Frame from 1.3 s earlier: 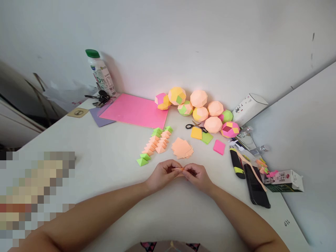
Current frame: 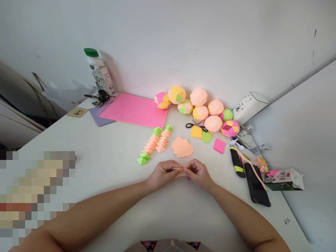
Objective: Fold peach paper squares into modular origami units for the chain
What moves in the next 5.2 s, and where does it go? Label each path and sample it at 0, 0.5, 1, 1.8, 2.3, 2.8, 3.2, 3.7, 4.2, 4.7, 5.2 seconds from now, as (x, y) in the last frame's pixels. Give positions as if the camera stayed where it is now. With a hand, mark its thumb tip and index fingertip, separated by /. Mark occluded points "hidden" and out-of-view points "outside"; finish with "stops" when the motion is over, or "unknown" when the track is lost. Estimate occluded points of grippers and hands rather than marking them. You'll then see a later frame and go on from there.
peach paper square: (181, 172) (181, 172) (182, 173) (182, 174) (181, 176) (181, 178) (185, 174) (185, 172) (187, 166) (185, 169) (185, 170)
left hand: (182, 169)/(186, 170) (181, 169)/(187, 167) (182, 168)/(183, 171) (184, 171)/(183, 169) (185, 170)/(181, 171) (185, 170)/(180, 174) (188, 166)/(179, 169) (186, 165)/(178, 172) (185, 164)/(180, 170) (186, 164)/(181, 161) (186, 167)/(185, 162)
right hand: (184, 170)/(186, 170) (185, 169)/(185, 169) (185, 170)/(186, 171) (185, 169)/(186, 170) (183, 170)/(184, 173) (183, 172)/(184, 174) (187, 167)/(187, 170) (188, 166)/(189, 170) (192, 162)/(191, 167) (190, 165)/(187, 163) (189, 166)/(186, 165)

